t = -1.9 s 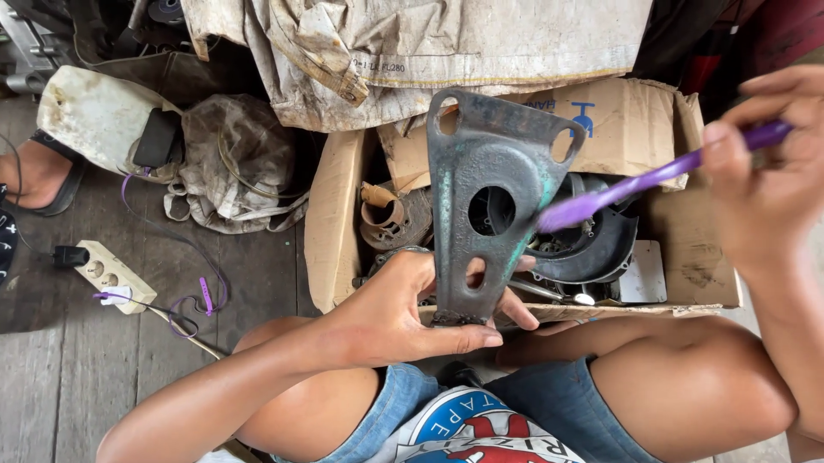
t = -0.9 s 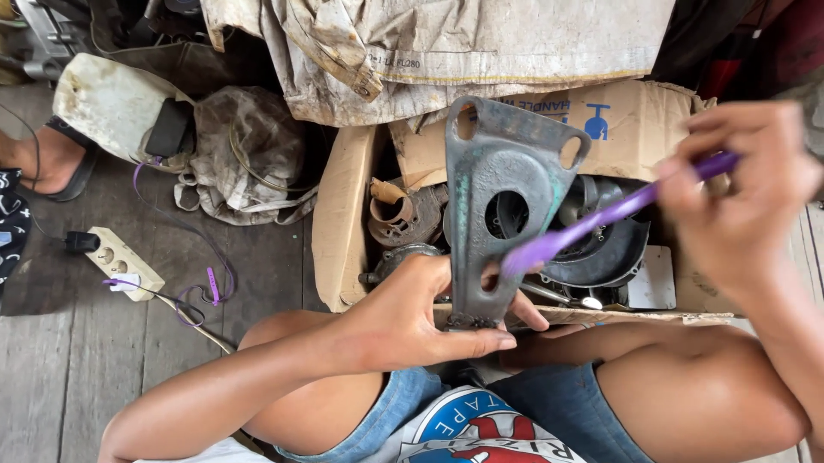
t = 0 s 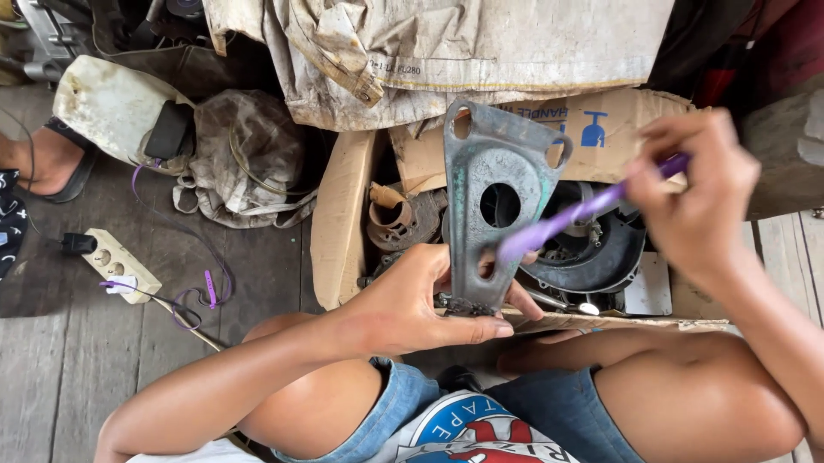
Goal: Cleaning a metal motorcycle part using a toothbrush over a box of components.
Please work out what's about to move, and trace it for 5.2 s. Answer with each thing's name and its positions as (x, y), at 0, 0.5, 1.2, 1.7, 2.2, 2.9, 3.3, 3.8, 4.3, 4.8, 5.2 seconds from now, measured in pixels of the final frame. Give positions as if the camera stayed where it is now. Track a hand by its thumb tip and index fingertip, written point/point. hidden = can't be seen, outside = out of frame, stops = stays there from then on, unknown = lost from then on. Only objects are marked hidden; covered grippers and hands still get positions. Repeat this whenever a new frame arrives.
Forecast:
triangular metal bracket: (498, 203) (501, 206) (513, 213) (516, 216) (520, 220) (516, 225) (522, 237) (522, 239) (532, 250) stops
purple toothbrush: (594, 206) (574, 228) (620, 193) (630, 180) (645, 161) (566, 238) (570, 235) (563, 234) (587, 229) (633, 213) (608, 218)
left hand: (498, 333)/(524, 280) (498, 339)/(519, 311) (503, 345)/(528, 325) (507, 347)/(524, 324) (504, 352)/(522, 329) (498, 357)/(519, 337) (490, 371)/(510, 351) (488, 368)/(509, 348) (496, 378)/(509, 358) (501, 381)/(522, 359) (499, 383)/(517, 363)
right hand: (638, 162)/(652, 130) (612, 186)/(623, 145) (655, 150)/(674, 111) (677, 144)/(725, 85) (693, 112)/(782, 58) (595, 185)/(652, 114) (603, 182)/(657, 118) (596, 183)/(644, 124) (628, 173)/(681, 116) (679, 156)/(720, 111) (652, 173)/(682, 127)

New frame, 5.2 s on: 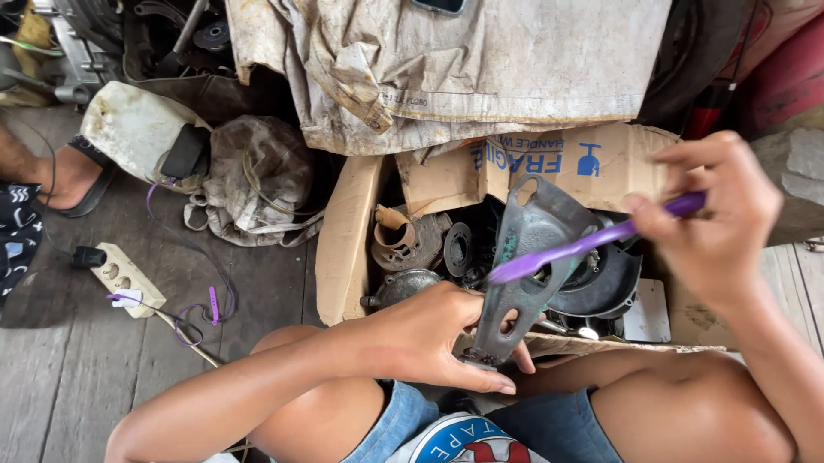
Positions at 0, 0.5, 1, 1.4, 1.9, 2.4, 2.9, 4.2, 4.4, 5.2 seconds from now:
triangular metal bracket: (533, 264) (531, 262) (531, 257) (527, 259) (522, 251) (516, 248) (513, 247) (510, 243) stops
purple toothbrush: (599, 238) (612, 221) (633, 193) (609, 207) (608, 192) (586, 200) (557, 239) (558, 235) (580, 228) (561, 259)
left hand: (499, 388)/(516, 370) (504, 391)/(522, 372) (503, 386)/(522, 364) (505, 386)/(519, 368) (504, 378)/(521, 357) (506, 371)/(519, 343) (503, 367)/(525, 316) (505, 369)/(533, 311) (508, 367)/(528, 330) (504, 363)/(516, 349)
right hand: (638, 198)/(662, 157) (653, 187)/(679, 152) (683, 166)/(706, 148) (658, 176)/(670, 168) (661, 169)/(678, 171) (631, 183)/(646, 181) (597, 221)/(618, 222) (598, 221)/(603, 212) (624, 208)/(638, 200) (600, 234)/(612, 209)

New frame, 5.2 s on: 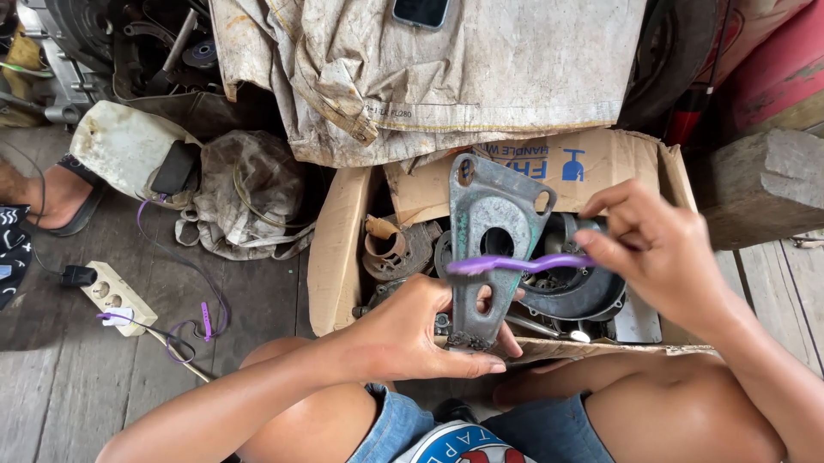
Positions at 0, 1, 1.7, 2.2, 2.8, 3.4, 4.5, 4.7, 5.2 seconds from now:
purple toothbrush: (546, 262) (577, 201) (547, 264) (567, 236) (554, 234) (558, 249) (552, 229) (553, 254) (569, 219)
left hand: (490, 368)/(502, 353) (489, 370)/(515, 314) (486, 372)/(507, 337) (491, 374)/(518, 319) (488, 373)/(509, 327) (489, 375)/(507, 337) (487, 373)/(510, 325) (487, 373)/(496, 349) (488, 368)/(513, 312)
right hand: (582, 237)/(592, 212) (623, 186)/(635, 180) (580, 244)/(587, 234) (605, 210)/(617, 203) (593, 223)/(599, 218) (594, 225)/(600, 220) (596, 228)/(598, 228) (591, 232)/(594, 223) (620, 200)/(630, 199)

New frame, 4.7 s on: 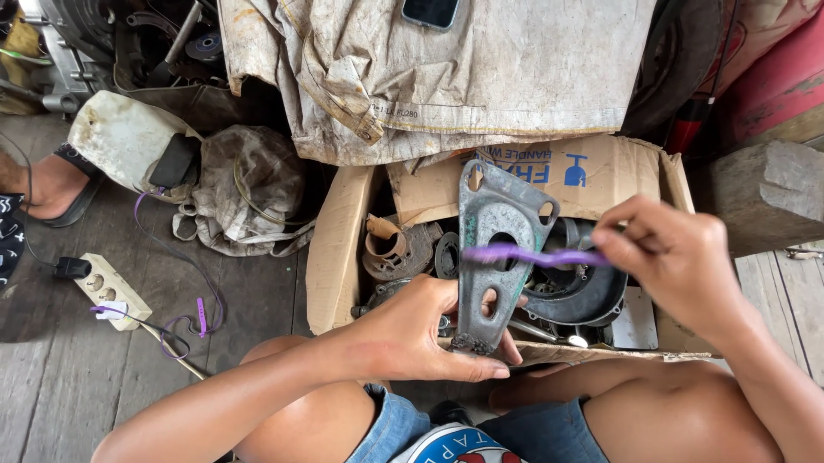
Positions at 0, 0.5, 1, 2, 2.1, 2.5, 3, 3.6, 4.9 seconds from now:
purple toothbrush: (559, 258) (576, 224) (584, 221) (550, 296) (570, 261) (568, 259) (584, 229) (549, 249) (536, 292)
left hand: (493, 374)/(503, 351) (495, 370)/(521, 314) (494, 370)/(519, 317) (490, 368)/(502, 354) (496, 371)/(510, 344) (494, 372)/(520, 324) (495, 378)/(509, 360) (488, 372)/(495, 361) (484, 365)/(498, 351)
right hand: (598, 237)/(601, 229) (627, 207)/(637, 206) (629, 210)/(636, 211) (585, 268)/(589, 257) (607, 235)/(614, 223) (602, 233)/(612, 223) (627, 208)/(635, 206) (578, 234)/(581, 228) (578, 262)/(578, 249)

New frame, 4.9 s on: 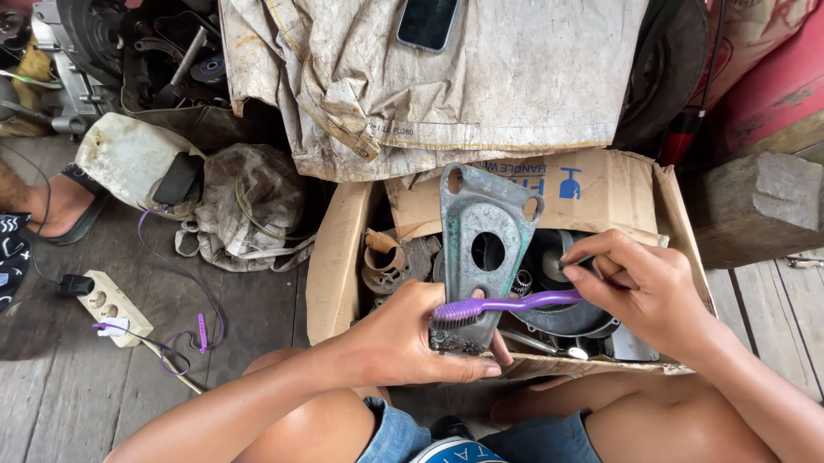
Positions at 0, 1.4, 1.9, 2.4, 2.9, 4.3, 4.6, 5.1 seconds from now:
triangular metal bracket: (485, 251) (473, 238) (465, 230) (476, 237) (481, 241) (477, 241) (475, 240) (472, 236)
purple toothbrush: (533, 301) (544, 284) (557, 278) (576, 252) (584, 247) (587, 226) (565, 273) (585, 228)
left hand: (482, 371)/(495, 357) (482, 358)/(499, 316) (486, 351)/(500, 304) (490, 361)/(517, 287) (495, 371)/(522, 297) (488, 371)/(515, 294) (488, 366)/(505, 323) (486, 358)/(510, 284)
right hand: (573, 272)/(573, 259) (578, 255)/(581, 238) (590, 245)/(592, 231) (607, 223)/(617, 218) (621, 216)/(626, 207) (621, 208)/(627, 199) (597, 244)/(624, 256) (630, 202)/(639, 187)

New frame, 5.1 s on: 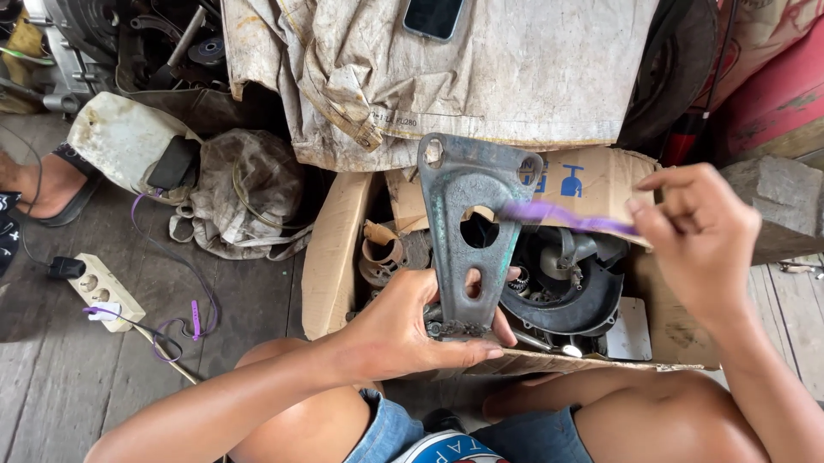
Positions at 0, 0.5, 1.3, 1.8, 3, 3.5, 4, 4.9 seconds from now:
triangular metal bracket: (478, 229) (497, 249) (519, 265) (529, 277) (517, 276) (491, 258) (494, 242) (523, 249)
purple toothbrush: (590, 224) (599, 211) (617, 235) (594, 240) (596, 237) (598, 225) (656, 162) (587, 217)
left hand: (490, 354)/(515, 279) (490, 378)/(517, 326) (482, 369)/(513, 351) (492, 380)/(511, 365) (493, 378)/(507, 367) (481, 370)/(518, 304) (488, 351)/(520, 290) (436, 299)/(380, 256)
right hand: (636, 199)/(646, 184) (641, 193)/(658, 178) (686, 209)/(738, 185) (652, 204)/(696, 188) (660, 208)/(693, 191) (658, 208)/(691, 189) (662, 190)/(649, 183) (585, 215)/(587, 234)

